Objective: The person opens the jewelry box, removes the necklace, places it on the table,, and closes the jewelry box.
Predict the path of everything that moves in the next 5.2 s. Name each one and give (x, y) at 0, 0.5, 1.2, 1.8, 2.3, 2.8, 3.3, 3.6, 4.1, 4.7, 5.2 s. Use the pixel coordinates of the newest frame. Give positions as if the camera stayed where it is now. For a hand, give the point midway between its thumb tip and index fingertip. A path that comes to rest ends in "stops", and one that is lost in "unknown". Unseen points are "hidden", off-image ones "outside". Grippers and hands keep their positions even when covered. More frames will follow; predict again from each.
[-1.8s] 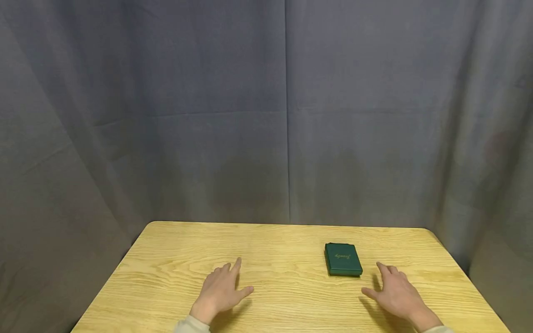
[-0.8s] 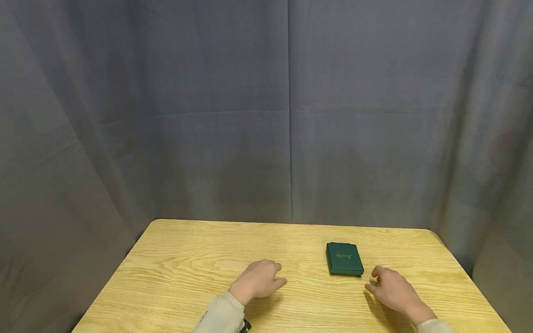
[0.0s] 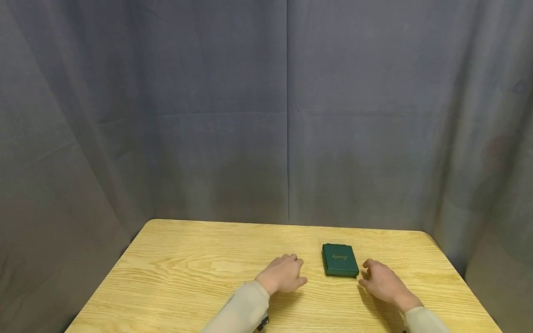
green jewelry box lid with gold lettering: (340, 258) (340, 258) (340, 258) (340, 258) (340, 258) (339, 261) (338, 263) (337, 265) (336, 268) (334, 274) (328, 280)
green jewelry box base with black insert: (340, 263) (340, 263) (340, 263) (340, 262) (340, 263) (339, 265) (338, 267) (337, 269) (336, 272) (334, 278) (328, 284)
left hand: (304, 265) (317, 258) (327, 254) (330, 251) unknown
right hand: (356, 267) (353, 263) (348, 259) (345, 255) (344, 257) (343, 259) (341, 261) (341, 263) (339, 266) (337, 270) (331, 276)

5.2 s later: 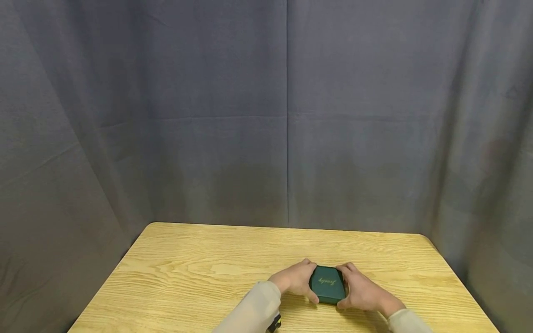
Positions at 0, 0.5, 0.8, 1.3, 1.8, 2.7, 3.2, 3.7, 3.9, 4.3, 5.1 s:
green jewelry box lid with gold lettering: (327, 282) (322, 287) (318, 290) (310, 294) (302, 299) (289, 307) (287, 308) (286, 305) (287, 302) (289, 296) (290, 288)
green jewelry box base with black insert: (327, 287) (322, 292) (318, 295) (310, 299) (302, 304) (289, 312) (287, 313) (286, 310) (287, 307) (289, 300) (290, 293)
left hand: (318, 278) (312, 284) (308, 287) (301, 290) (294, 294) (281, 300) (279, 301) (278, 297) (278, 293) (277, 284) (278, 280)
right hand: (330, 279) (325, 284) (321, 287) (314, 291) (307, 294) (294, 302) (291, 303) (291, 299) (292, 296) (296, 289) (297, 282)

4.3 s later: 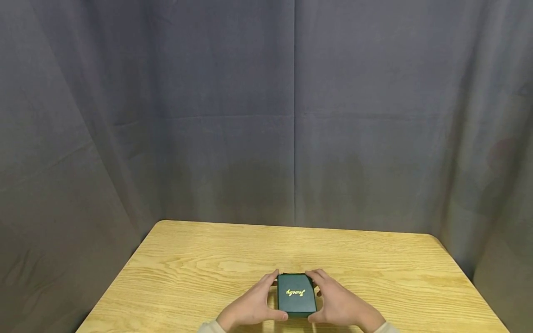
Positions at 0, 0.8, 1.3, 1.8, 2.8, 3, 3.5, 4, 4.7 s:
green jewelry box lid with gold lettering: (296, 293) (297, 286) (298, 282) (299, 282) (299, 281) (299, 281) (299, 280) stops
green jewelry box base with black insert: (296, 298) (297, 290) (298, 287) (299, 287) (298, 286) (299, 286) (299, 285) (297, 285) (294, 284)
right hand: (303, 286) (304, 280) (305, 276) (305, 277) (305, 277) (305, 277) (305, 275) stops

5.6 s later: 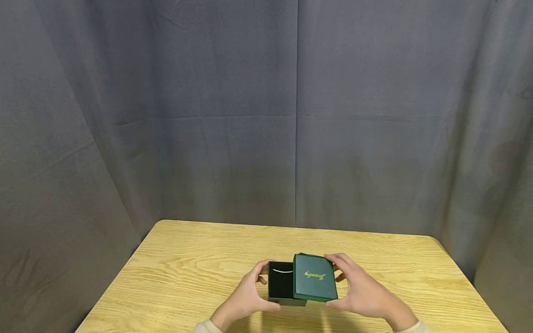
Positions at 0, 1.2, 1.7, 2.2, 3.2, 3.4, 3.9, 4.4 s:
green jewelry box lid with gold lettering: (315, 277) (340, 281) (349, 285) (353, 289) (358, 296) (360, 298) stops
green jewelry box base with black insert: (286, 283) (276, 284) (274, 285) (272, 287) (271, 293) (271, 295) stops
silver necklace with curved pendant: (283, 272) (275, 274) (273, 275) (271, 277) (269, 283) (269, 286) stops
left hand: (278, 274) (268, 275) (266, 275) (265, 277) (264, 282) (265, 284) (264, 285) (263, 288)
right hand: (320, 272) (344, 277) (352, 280) (355, 284) (361, 290) (362, 291) stops

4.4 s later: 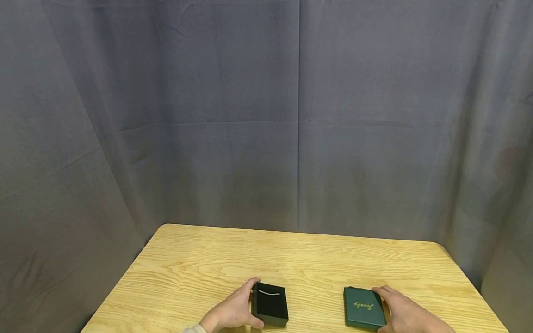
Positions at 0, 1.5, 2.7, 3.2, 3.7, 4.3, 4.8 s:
right hand: (366, 301) (366, 303) (359, 294) (325, 281) (296, 281) (279, 283) (279, 285)

